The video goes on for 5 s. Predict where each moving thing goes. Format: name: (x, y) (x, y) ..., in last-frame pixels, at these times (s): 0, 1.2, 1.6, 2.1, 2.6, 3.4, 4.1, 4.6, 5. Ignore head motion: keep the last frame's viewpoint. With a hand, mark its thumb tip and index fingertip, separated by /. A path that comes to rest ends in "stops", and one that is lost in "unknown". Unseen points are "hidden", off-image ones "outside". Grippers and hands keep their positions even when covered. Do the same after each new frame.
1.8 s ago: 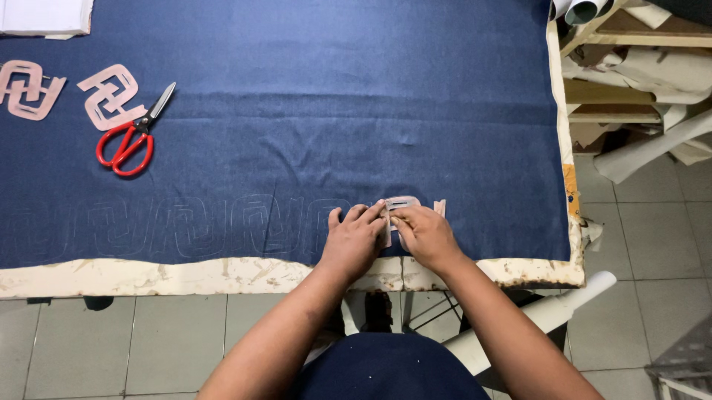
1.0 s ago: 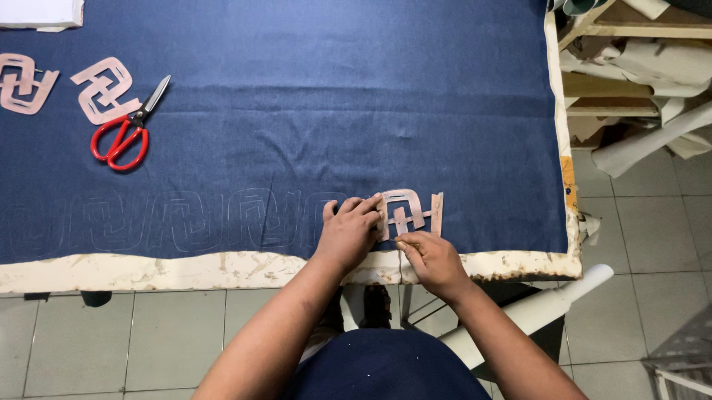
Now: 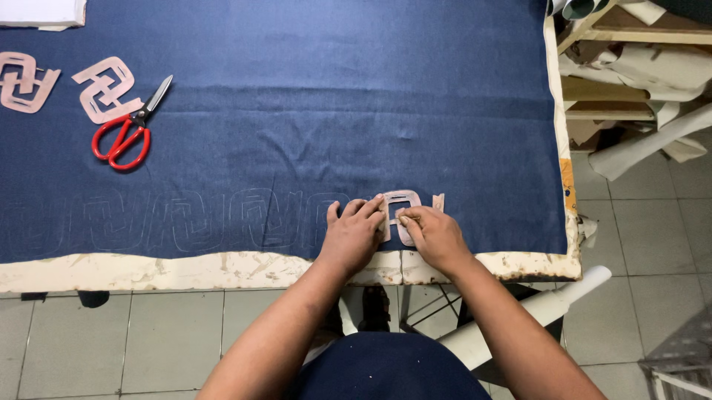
thin brass marking pen: (411, 217) (425, 220) (432, 237) (446, 226) (449, 212) (458, 193) (448, 242) (442, 251) (421, 248)
left hand: (380, 233)/(382, 216) (401, 235)/(396, 224) (400, 237)/(396, 221) (399, 235)/(396, 222) (395, 230)/(415, 209) (397, 229)/(415, 210) (399, 232)/(409, 214) (385, 228)/(406, 216) (386, 234)/(386, 210)
right hand: (404, 219)/(403, 214) (420, 222)/(418, 218) (426, 238)/(424, 236) (438, 227)/(438, 223) (442, 212)/(439, 208) (453, 193)/(452, 191) (443, 242)/(444, 239) (434, 250)/(431, 246) (414, 248)/(411, 243)

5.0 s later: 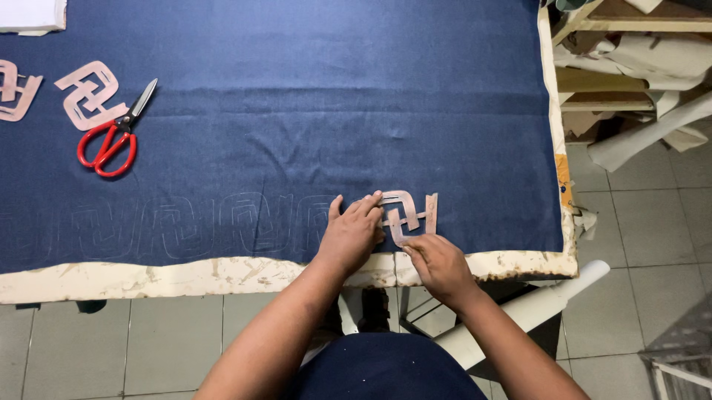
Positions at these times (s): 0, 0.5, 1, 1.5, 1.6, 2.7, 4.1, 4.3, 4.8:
pink interlocking-link stencil: (406, 218) (406, 218) (405, 219) (402, 218) (400, 219) (391, 217) (461, 217) stops
thin brass marking pen: (415, 248) (419, 246) (423, 245) (422, 204) (417, 196) hidden hidden hidden hidden
left hand: (380, 234)/(380, 210) (378, 232)/(379, 210) (394, 236)/(381, 214) (393, 235)/(380, 214) (392, 238)/(379, 212) (390, 238)/(376, 200) (423, 246)/(431, 228) (418, 243)/(431, 228) (423, 246)/(430, 227)
right hand: (408, 248)/(406, 243) (416, 248)/(414, 243) (418, 246)/(414, 242) (419, 207)/(415, 202) (412, 197)/(409, 193) (387, 211)/(384, 188) (477, 236)/(493, 217) (483, 237)/(493, 220) (482, 244)/(492, 220)

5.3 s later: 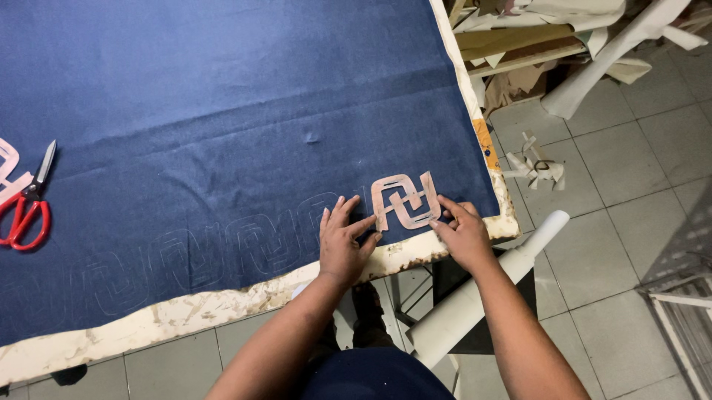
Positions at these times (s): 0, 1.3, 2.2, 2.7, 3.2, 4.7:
pink interlocking-link stencil: (406, 201) (404, 204) (390, 209) (401, 205) (407, 205) (409, 203)
thin brass marking pen: hidden hidden hidden hidden (434, 195) (436, 209)
left hand: (378, 238)/(376, 219) (411, 244)/(401, 213) (413, 250)/(402, 223) (407, 240)/(405, 213) (409, 246)/(402, 221) (381, 225)/(386, 198)
right hand: (434, 224)/(439, 197) (419, 188)/(416, 188) (377, 193)/(377, 193) (393, 177)/(393, 179) (427, 193)/(428, 192) (430, 212)/(430, 208)

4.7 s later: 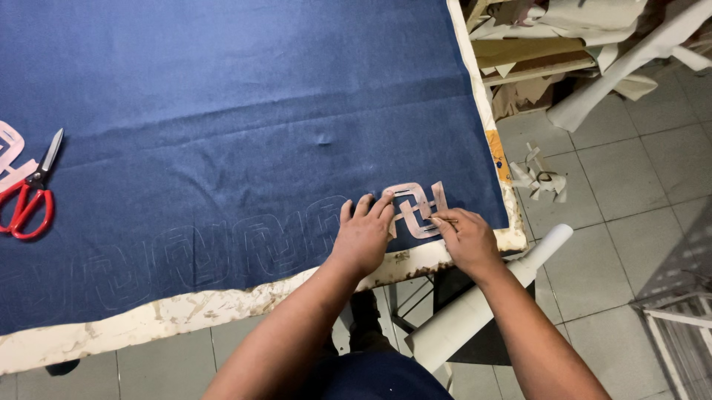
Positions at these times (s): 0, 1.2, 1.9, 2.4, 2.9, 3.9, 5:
thin brass marking pen: (443, 218) (422, 192) (421, 218) (419, 240) (405, 250) (417, 205) (438, 227)
left hand: (387, 231)/(393, 204) (387, 236)/(389, 219) (383, 233)/(388, 224) (382, 231)/(387, 222) (384, 229)/(386, 223) (388, 235)/(395, 213) (410, 234)/(406, 211)
right hand: (436, 220)/(437, 216) (418, 192)/(419, 188) (413, 217)/(409, 214) (410, 241)/(407, 237) (399, 250)/(395, 244) (413, 205)/(412, 202) (430, 228)/(429, 223)

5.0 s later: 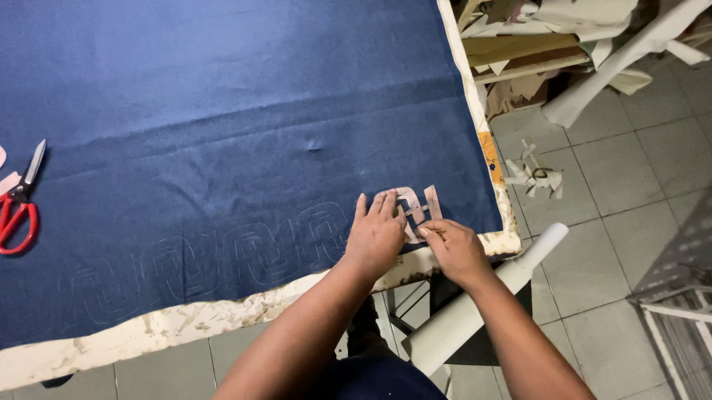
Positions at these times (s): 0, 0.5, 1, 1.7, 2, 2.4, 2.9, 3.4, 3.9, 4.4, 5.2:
thin brass marking pen: (433, 230) (441, 209) (442, 200) (447, 181) (448, 188) (456, 233) (436, 242) (409, 225) (443, 232) (445, 221) hidden
left hand: (404, 238)/(400, 214) (402, 236)/(407, 217) (397, 234)/(415, 211) (396, 233)/(414, 210) (401, 233)/(415, 210) (402, 237)/(411, 214) (380, 233)/(402, 216) (376, 223)/(395, 199) (374, 227)/(400, 220) (372, 231)/(397, 224) (377, 233)/(397, 220)
right hand: (425, 231)/(424, 226) (437, 208)/(439, 207) (438, 200)/(438, 197) (442, 181)/(440, 179) (443, 188)/(442, 185) (449, 235)/(449, 231) (430, 243)/(429, 239) (404, 225)/(403, 219) (437, 233)/(434, 228) (439, 223)/(439, 219) (414, 192)/(410, 191)

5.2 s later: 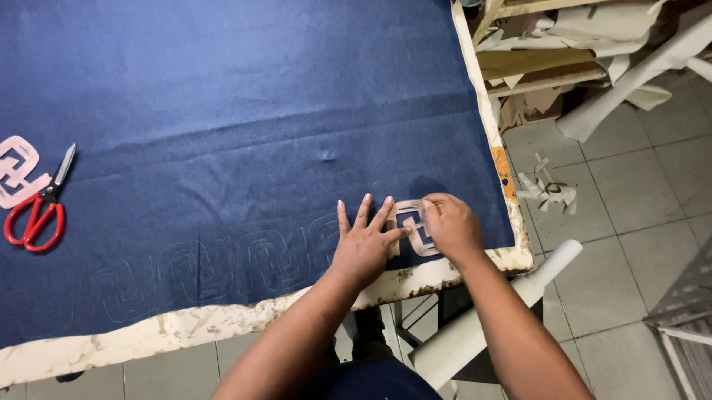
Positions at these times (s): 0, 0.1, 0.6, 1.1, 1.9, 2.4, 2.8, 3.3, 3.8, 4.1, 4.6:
pink interlocking-link stencil: (415, 228) (415, 227) (420, 227) (330, 257) (40, 357) outside outside outside outside outside outside
left hand: (387, 243)/(407, 231) (384, 242)/(407, 232) (329, 273)/(333, 246) (241, 318)/(239, 301) outside outside outside outside outside outside outside
right hand: (425, 203)/(421, 203) (433, 200)/(429, 198) (423, 224)/(453, 204) (358, 242)/(354, 238) (72, 320)/(74, 308) outside outside outside outside outside outside

